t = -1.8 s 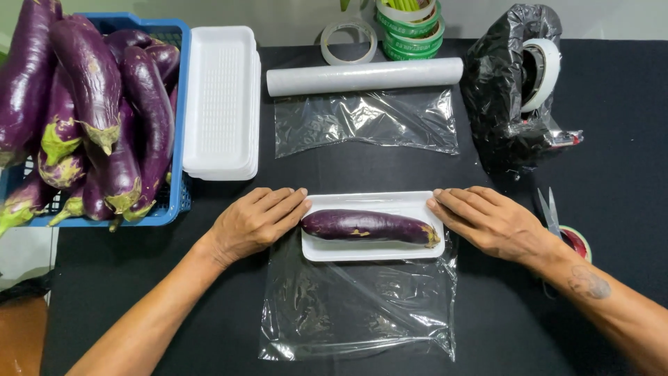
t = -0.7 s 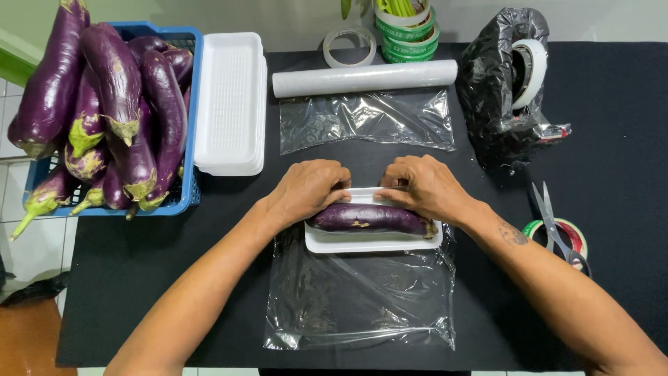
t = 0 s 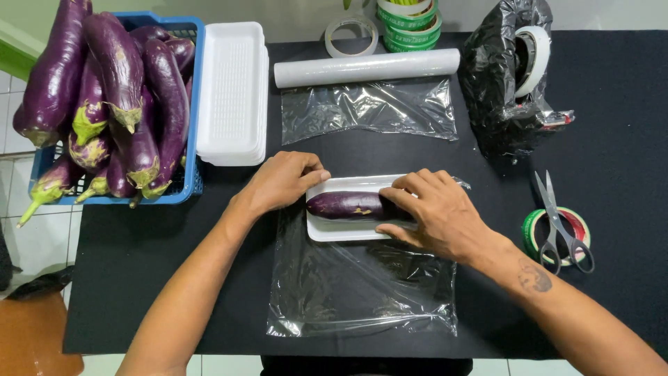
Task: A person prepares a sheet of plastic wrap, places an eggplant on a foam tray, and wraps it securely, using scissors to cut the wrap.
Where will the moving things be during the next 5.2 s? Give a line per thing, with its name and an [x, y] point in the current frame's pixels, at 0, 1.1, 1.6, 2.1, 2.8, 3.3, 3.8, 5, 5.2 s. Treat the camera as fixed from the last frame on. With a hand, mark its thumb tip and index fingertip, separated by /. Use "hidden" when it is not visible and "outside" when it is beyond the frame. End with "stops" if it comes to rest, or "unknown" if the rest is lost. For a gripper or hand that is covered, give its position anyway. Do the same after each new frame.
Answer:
cut sheet of clear plastic wrap: [365, 259] [369, 259] [368, 259] [368, 255] [373, 255] [375, 257] [371, 249] [374, 243] [374, 243]
left hand: [322, 176]/[318, 182] [309, 196]/[318, 175] [360, 248]/[372, 185] [361, 250]/[365, 181] [284, 319]/[277, 297] [299, 329]/[294, 305] [449, 360]/[459, 316] [456, 213]/[446, 170] [455, 215]/[446, 173]
right hand: [383, 219]/[386, 191] [386, 215]/[388, 190] [435, 167]/[432, 161] [437, 174]/[436, 163] [458, 305]/[462, 312] [472, 304]/[471, 295] [457, 170]/[461, 181] [454, 327]/[464, 342] [457, 327]/[466, 342]

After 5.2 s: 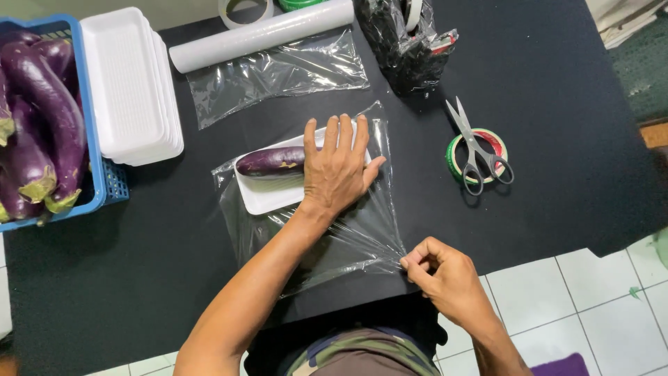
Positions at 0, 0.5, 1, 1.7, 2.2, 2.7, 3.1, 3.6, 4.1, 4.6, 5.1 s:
cut sheet of clear plastic wrap: [310, 204] [314, 207] [317, 210] [318, 213] [317, 214] [301, 190] [293, 155] [296, 153] [298, 159] stops
left hand: [383, 158]/[359, 118] [299, 232]/[276, 217] [249, 294]/[252, 301] [247, 304]/[244, 298] [236, 322]/[243, 305] [193, 245]/[196, 245] [180, 163]/[184, 164] [191, 157]/[194, 157] [192, 173]/[197, 173] [231, 215]/[235, 205] [220, 210]/[228, 207]
right hand: [405, 262]/[414, 274] [410, 265]/[416, 261] [407, 266]/[413, 260] [415, 260]/[421, 260] [421, 271]/[414, 259] [412, 186]/[414, 182] [357, 88]/[358, 92] [352, 91]/[355, 94] [368, 96]/[366, 101] [380, 151]/[374, 140] [376, 139]/[378, 146]

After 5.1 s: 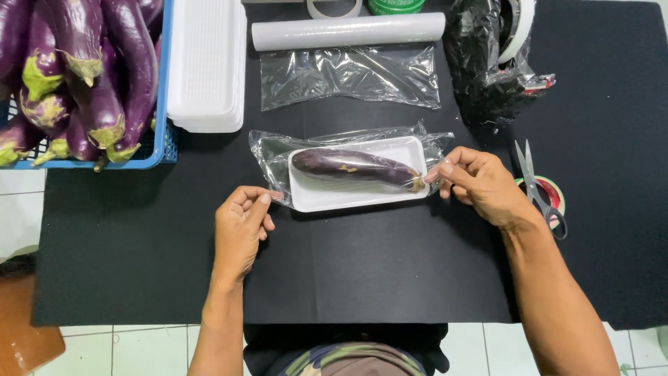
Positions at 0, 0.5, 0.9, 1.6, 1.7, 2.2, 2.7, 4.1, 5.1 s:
purple eggplant with a tan scar: [358, 166] [359, 166] [359, 169] [359, 172] [359, 177] [362, 186] stops
white foam tray: [358, 174] [360, 173] [359, 175] [360, 180] [360, 185] [361, 193] stops
cut sheet of clear plastic wrap: [353, 167] [355, 167] [355, 170] [357, 175] [358, 180] stops
left hand: [267, 197]/[273, 196] [265, 200]/[270, 199] [265, 204]/[266, 204] [256, 201]/[259, 200] [254, 202]/[257, 201] [243, 200]/[251, 193] [257, 145]/[261, 150] [263, 141]/[262, 140] [353, 145]/[346, 153]
right hand: [437, 163]/[435, 171] [441, 163]/[442, 172] [434, 186]/[435, 186] [437, 199]/[440, 202] [438, 209]/[440, 212] [467, 214]/[466, 219] [441, 149]/[440, 151] [440, 150]/[439, 155] [384, 147]/[391, 155]

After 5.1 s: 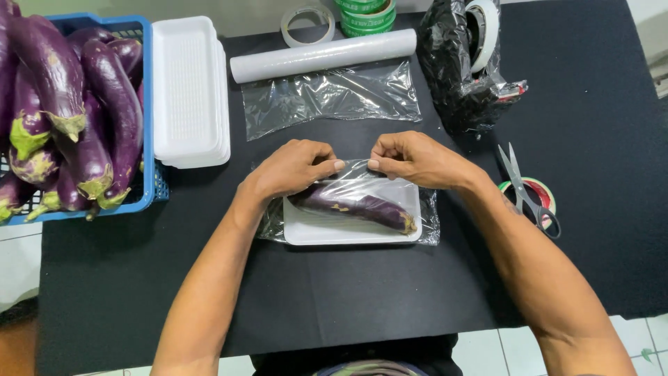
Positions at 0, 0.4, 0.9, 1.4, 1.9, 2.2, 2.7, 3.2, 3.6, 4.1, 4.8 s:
purple eggplant with a tan scar: [353, 205] [353, 205] [355, 204] [352, 208] [349, 228] [351, 252] [353, 256] [349, 261] [343, 262] [340, 260] [335, 261]
white foam tray: [353, 211] [353, 211] [354, 211] [355, 210] [351, 210] [349, 234] [353, 237] [358, 238] stops
cut sheet of clear plastic wrap: [350, 203] [350, 203] [350, 205] [350, 208] [353, 218] [351, 239] [355, 241] [359, 242] stops
left hand: [340, 166]/[335, 173] [323, 171]/[319, 176] [320, 172]/[316, 177] [321, 174]/[313, 179] [327, 211]/[314, 215] [327, 247]/[311, 250] [331, 245]/[304, 251] [328, 251]/[306, 250] [328, 252]/[312, 248] [327, 248]/[316, 242] [328, 247]/[314, 239]
right hand: [369, 165]/[378, 172] [375, 168]/[383, 173] [369, 169]/[376, 176] [373, 171]/[373, 176] [390, 208]/[394, 211] [395, 233]/[398, 237] [395, 239]/[400, 243] [392, 241]/[397, 243] [387, 241]/[398, 243] [387, 236]/[401, 240] [388, 243]/[400, 232]

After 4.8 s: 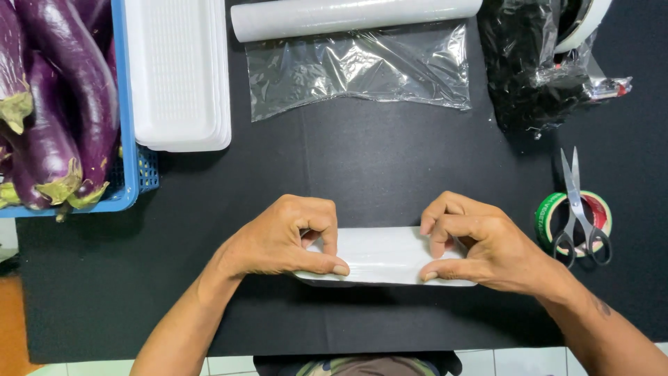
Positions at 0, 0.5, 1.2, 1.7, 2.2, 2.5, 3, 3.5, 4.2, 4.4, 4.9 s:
purple eggplant with a tan scar: [353, 282] [349, 279] [358, 279] [367, 290] hidden hidden hidden hidden hidden hidden hidden
white foam tray: [384, 255] [384, 253] [383, 254] [384, 264] [375, 270] stops
cut sheet of clear plastic wrap: [384, 257] [384, 256] [383, 257] [384, 267] [375, 272] stops
left hand: [348, 272]/[331, 259] [347, 257]/[328, 249] [349, 250]/[320, 249] [345, 272]/[342, 262] [345, 287]/[344, 272] [348, 290]/[345, 264] [349, 289]/[345, 261] [350, 283]/[346, 260] [352, 288]/[347, 265] [354, 290]/[349, 257] [353, 293]/[346, 250]
right hand: [418, 270]/[433, 258] [414, 248]/[412, 237] [448, 277]/[443, 264] [451, 281]/[444, 272] [378, 266]/[384, 261] [378, 245]/[385, 253] [390, 267]/[398, 271] [389, 274]/[393, 271] [355, 279]/[375, 282] [353, 271]/[374, 276] [349, 271]/[369, 276]

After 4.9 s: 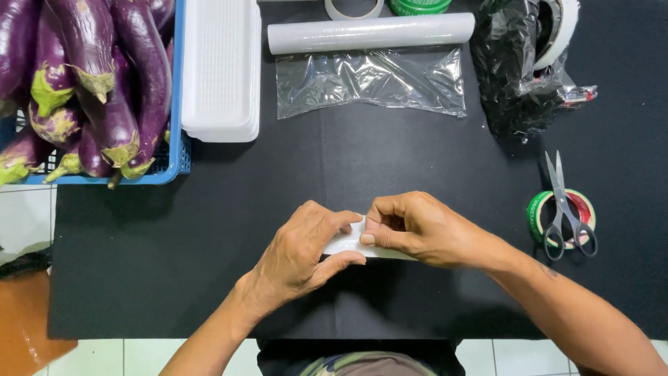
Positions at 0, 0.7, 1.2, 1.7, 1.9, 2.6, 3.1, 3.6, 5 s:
white foam tray: [381, 237] [396, 234] [397, 238] [399, 235] [398, 233] [404, 233] [406, 232] [408, 230] [379, 216]
cut sheet of clear plastic wrap: [381, 239] [396, 236] [397, 240] [399, 237] [398, 235] [404, 235] [406, 234] [407, 232] [379, 218]
left hand: [365, 257]/[360, 219] [360, 252]/[364, 240] [361, 254]/[364, 236] [361, 251]/[366, 234] [361, 250]/[366, 232] [372, 247]/[386, 229] [375, 245]/[384, 227] [389, 250]/[398, 224] [291, 235]/[288, 224]
right hand: [362, 239]/[379, 245] [359, 229]/[379, 236] [389, 230]/[412, 242] [396, 231]/[416, 238] [395, 230]/[416, 236] [394, 225]/[408, 234] [405, 225]/[422, 236] [417, 203]/[415, 204] [459, 186]/[457, 198]

